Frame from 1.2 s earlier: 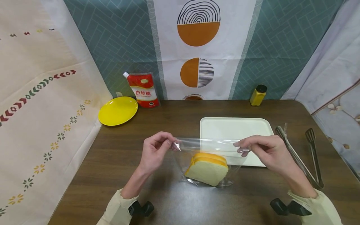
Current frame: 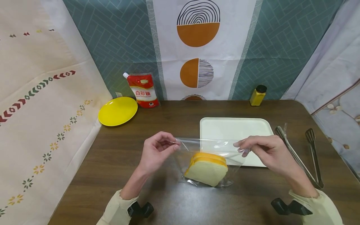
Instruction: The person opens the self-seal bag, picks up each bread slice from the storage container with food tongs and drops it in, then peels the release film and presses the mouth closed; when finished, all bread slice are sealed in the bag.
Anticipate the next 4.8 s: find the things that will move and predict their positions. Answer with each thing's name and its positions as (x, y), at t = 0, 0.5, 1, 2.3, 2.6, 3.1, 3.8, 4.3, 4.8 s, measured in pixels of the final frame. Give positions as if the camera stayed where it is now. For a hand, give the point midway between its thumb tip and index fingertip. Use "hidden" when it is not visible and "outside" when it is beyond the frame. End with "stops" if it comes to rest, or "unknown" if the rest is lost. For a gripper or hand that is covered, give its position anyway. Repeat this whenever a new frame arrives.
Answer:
right hand: (244, 146) (244, 148) (241, 149) (195, 151) (189, 153) (199, 154) (219, 156) (227, 156) (232, 155)

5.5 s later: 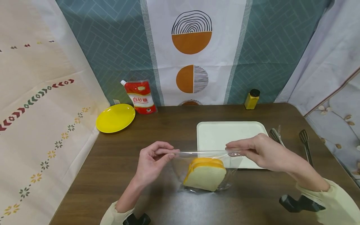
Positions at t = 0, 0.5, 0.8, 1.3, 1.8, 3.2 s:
clear self-seal bag with bread slices: (206, 170) (202, 170) (199, 170) (186, 170) (167, 153) hidden
left hand: (172, 153) (167, 154) (163, 153) (145, 155) (133, 136) unknown
right hand: (230, 152) (231, 155) (230, 155) (216, 155) (190, 136) unknown

